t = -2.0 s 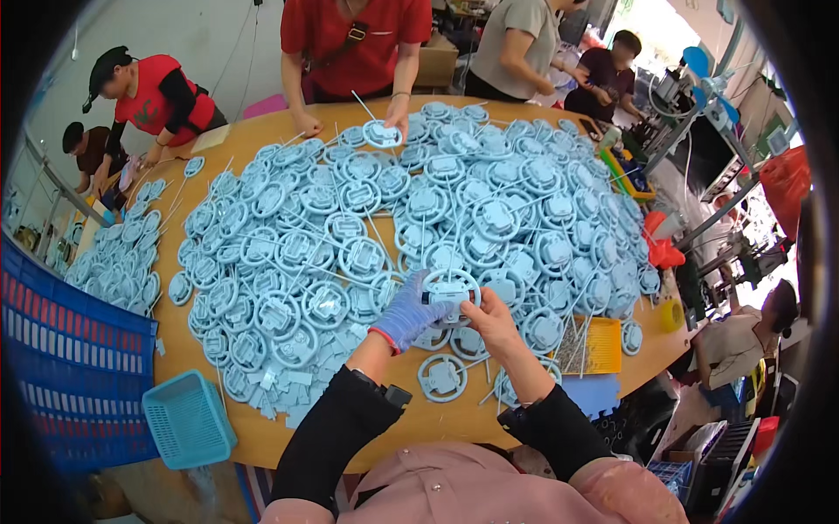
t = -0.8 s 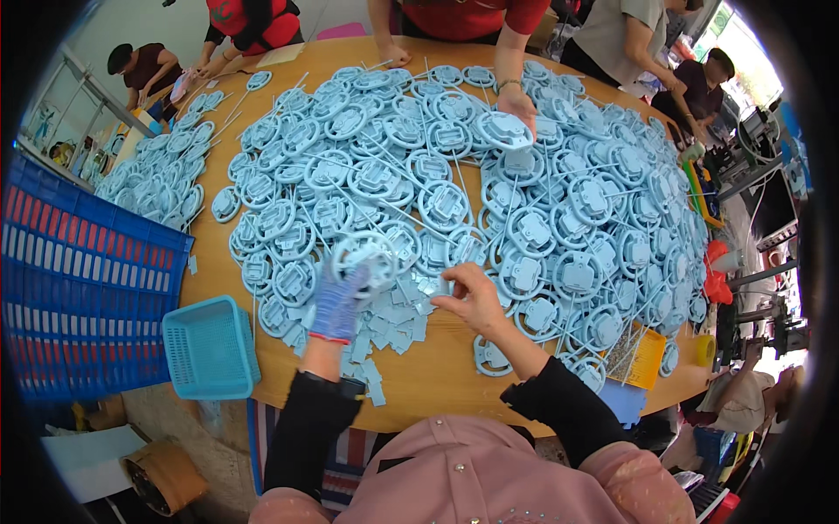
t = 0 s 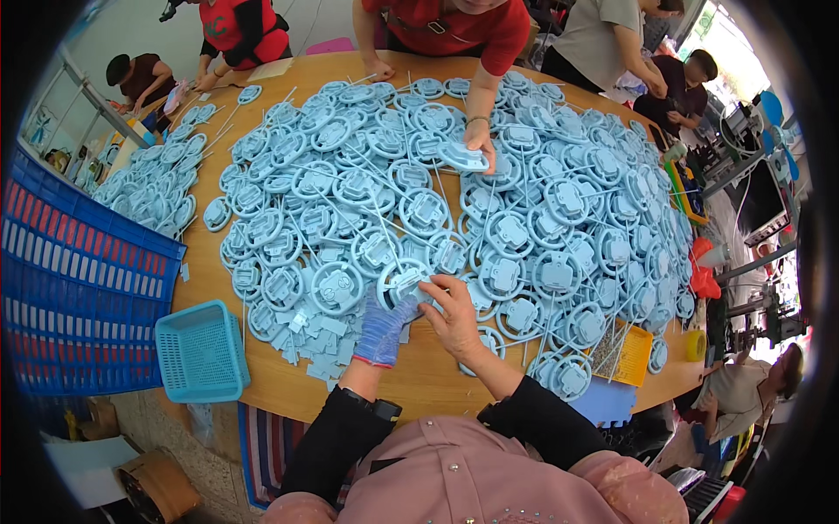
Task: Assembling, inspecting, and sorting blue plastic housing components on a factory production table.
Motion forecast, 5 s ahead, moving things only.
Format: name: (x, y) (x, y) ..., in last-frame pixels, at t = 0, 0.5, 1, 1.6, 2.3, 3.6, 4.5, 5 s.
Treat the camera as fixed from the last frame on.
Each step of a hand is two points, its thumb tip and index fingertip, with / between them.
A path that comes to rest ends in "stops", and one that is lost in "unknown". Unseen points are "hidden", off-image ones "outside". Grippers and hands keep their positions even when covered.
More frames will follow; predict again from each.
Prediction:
light blue round housing: (405, 284) (410, 294) (431, 295) hidden hidden hidden hidden hidden
light blue round housing: (447, 252) (447, 252) (447, 252) (442, 253) (412, 272) (483, 286) hidden hidden
light blue round housing: (376, 252) (376, 252) (376, 252) (376, 252) (376, 252) (376, 252) (383, 256) (420, 278)
small blue cover plate: (410, 282) (412, 293) (433, 292) hidden hidden hidden hidden hidden
small blue cover plate: hidden hidden hidden (439, 298) (421, 280) (482, 286) hidden hidden
small blue cover plate: hidden hidden hidden hidden hidden hidden (407, 284) (422, 275)
left hand: (412, 296)/(399, 278) (418, 309)/(403, 279) (436, 308)/(418, 281) (441, 261)/(418, 245) (396, 281)/(388, 269) (440, 296)/(415, 264) (381, 263)/(367, 245) (418, 291)/(402, 261)
right hand: (424, 308)/(424, 286) (421, 303)/(422, 287) (447, 306)/(447, 295) (446, 299)/(450, 279) (432, 287)/(429, 278) (503, 281)/(506, 277) (419, 291)/(413, 282) (433, 279)/(440, 267)

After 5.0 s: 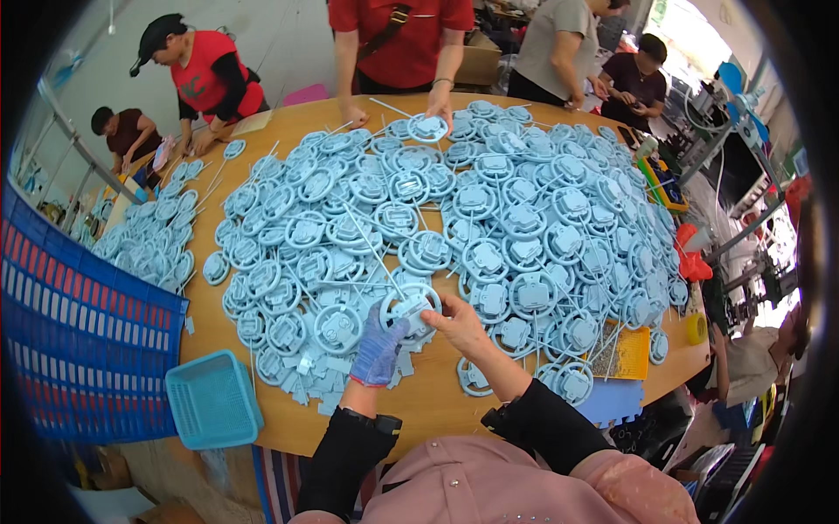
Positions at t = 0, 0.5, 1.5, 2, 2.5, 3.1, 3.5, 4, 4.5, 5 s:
light blue round housing: (410, 310) (523, 257) hidden hidden hidden hidden hidden hidden hidden hidden
light blue round housing: (425, 253) (425, 253) (409, 286) (374, 306) (325, 320) (358, 302) (391, 310) (569, 251) hidden hidden
light blue round housing: hidden hidden hidden hidden hidden hidden hidden (470, 330) (411, 331) (401, 329)
small blue cover plate: (413, 308) (522, 258) hidden hidden hidden hidden hidden hidden hidden hidden
small blue cover plate: hidden hidden hidden hidden (346, 305) (368, 295) (397, 305) (563, 252) hidden hidden
left hand: (411, 323)/(394, 297) (444, 299)/(424, 282) (390, 279)/(386, 270) (352, 301)/(346, 289) (316, 309)/(313, 294) (375, 307)/(366, 284) (390, 319)/(381, 294) (459, 327)/(451, 312) (391, 357)/(386, 356) (357, 368)/(353, 352)
right hand: (423, 310)/(429, 298) (523, 275)/(520, 272) (419, 334)/(420, 326) (414, 308)/(420, 304) (346, 313)/(336, 298) (391, 322)/(378, 290) (409, 307)/(403, 293) (568, 265)/(562, 266) (432, 353)/(429, 315) (418, 354)/(419, 327)

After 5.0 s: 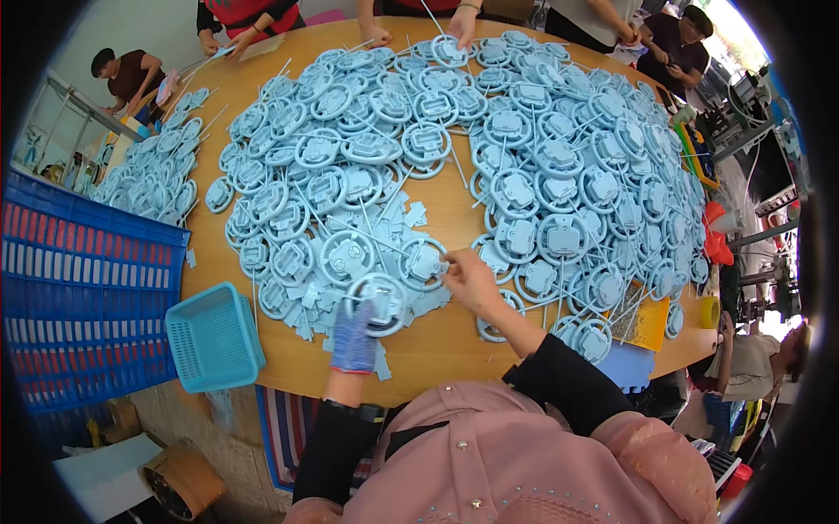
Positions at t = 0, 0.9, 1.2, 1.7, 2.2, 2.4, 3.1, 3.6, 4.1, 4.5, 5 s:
light blue round housing: (421, 261) (635, 183) hidden hidden hidden hidden hidden hidden hidden hidden hidden
light blue round housing: (376, 304) (374, 289) (363, 307) (386, 294) (408, 255) (402, 253) (416, 262) (422, 267) (552, 213) hidden hidden
light blue round housing: (347, 257) (347, 257) (347, 257) (347, 257) (347, 257) (347, 257) (347, 257) (347, 257) (347, 257) (355, 249) (324, 285)
small blue cover plate: hidden hidden (445, 292) (452, 266) (442, 266) (438, 265) (422, 264) (423, 267) (552, 213) hidden hidden
left hand: (370, 302)/(366, 284) (364, 293)/(362, 275) (349, 311)/(345, 296) (380, 301)/(374, 282) (412, 260)/(393, 243) (407, 261)/(388, 241) (414, 270)/(399, 248) (431, 286)/(414, 253) (404, 281)/(368, 247) (380, 266)/(346, 228) (315, 294)/(318, 278)
right hand: (438, 290)/(441, 260) (616, 190)/(644, 177) (470, 276)/(467, 256) (452, 278)/(455, 266) (433, 281)/(438, 252) (421, 285)/(427, 257) (433, 268)/(441, 269) (440, 263)/(439, 257) (551, 229)/(545, 227) (450, 294)/(443, 276) (438, 282)/(441, 275)

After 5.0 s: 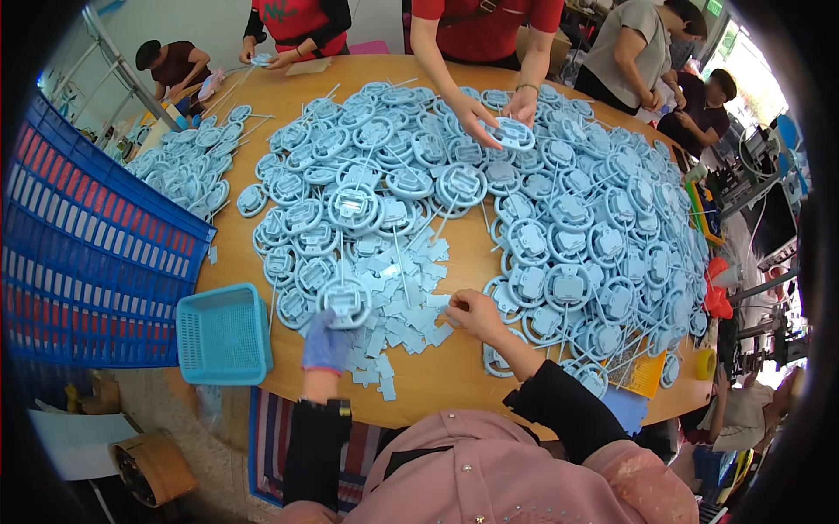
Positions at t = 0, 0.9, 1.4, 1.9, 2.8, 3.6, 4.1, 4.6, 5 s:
light blue round housing: (343, 301) (500, 304) (490, 311) (597, 254) (609, 221) (609, 221) (609, 221) hidden hidden
light blue round housing: hidden hidden hidden (656, 346) (684, 313) hidden hidden hidden hidden
light blue round housing: hidden hidden hidden hidden hidden hidden hidden (521, 204) (467, 190)
small blue cover plate: (439, 301) (543, 322) (519, 318) (615, 258) (609, 221) (609, 221) (609, 221) hidden hidden
left hand: (334, 308)/(338, 293) (504, 326)/(506, 295) (500, 330)/(492, 301) (610, 275)/(600, 250) (667, 325)/(663, 320) (581, 400)/(597, 380) (569, 368)/(579, 349) (508, 373)/(502, 346) (413, 337)/(378, 313)
right hand: (450, 313)/(454, 306) (518, 323)/(517, 326) (514, 324)/(512, 309) (636, 372)/(662, 352) (665, 341)/(690, 324) (666, 231)/(687, 211) (669, 248)/(691, 227) (550, 234)/(559, 194) (470, 220)/(466, 173)

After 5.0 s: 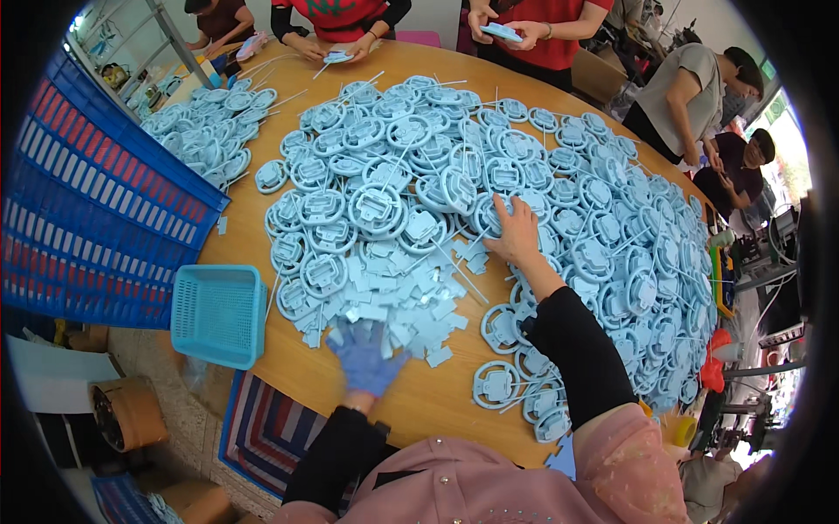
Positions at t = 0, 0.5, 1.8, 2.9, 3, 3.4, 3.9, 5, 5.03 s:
light blue round housing: (496, 215) (491, 294) hidden hidden hidden hidden hidden hidden hidden
light blue round housing: hidden hidden (347, 333) (434, 291) (442, 291) (447, 300) (587, 235) hidden hidden
light blue round housing: hidden hidden (460, 242) (459, 244) (459, 244) (459, 244) (456, 242) (443, 268) (446, 269)
small blue cover plate: hidden hidden hidden (449, 304) (451, 303) (448, 300) (587, 235) hidden hidden
left hand: (410, 354)/(379, 322) (430, 350)/(417, 318) (325, 333)/(344, 324) (426, 301)/(424, 274) (437, 304)/(432, 274) (452, 319)/(439, 278) (466, 256)/(446, 218) (443, 279)/(432, 255) (446, 280)/(433, 255)
right hand: (491, 245)/(498, 196) (480, 318)/(514, 278) (470, 252)/(475, 239) (464, 298)/(466, 299) (463, 298)/(466, 299) (462, 303)/(459, 293) (565, 278)/(562, 272) (470, 286)/(466, 285) (470, 286)/(467, 286)

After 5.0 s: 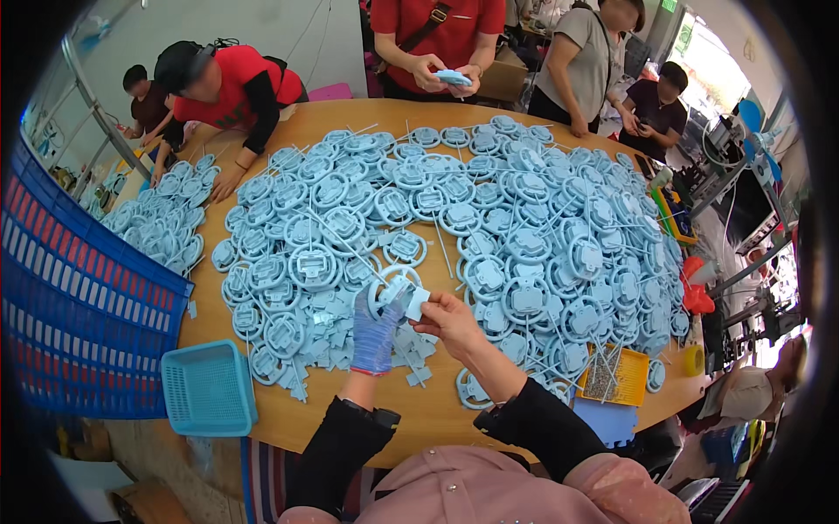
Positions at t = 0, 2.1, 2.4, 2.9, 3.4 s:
light blue round housing: hidden (351, 316) (477, 246) (501, 254) hidden
light blue round housing: hidden (631, 365) (639, 381) (637, 379) (675, 262)
left hand: (398, 303)/(382, 285) (345, 297)/(352, 285) (461, 230)/(474, 225) (495, 264)/(496, 259) (341, 297)/(335, 290)
right hand: (422, 302)/(420, 303) (446, 337)/(454, 322) (617, 369)/(625, 364) (607, 392)/(608, 387) (663, 286)/(663, 273)

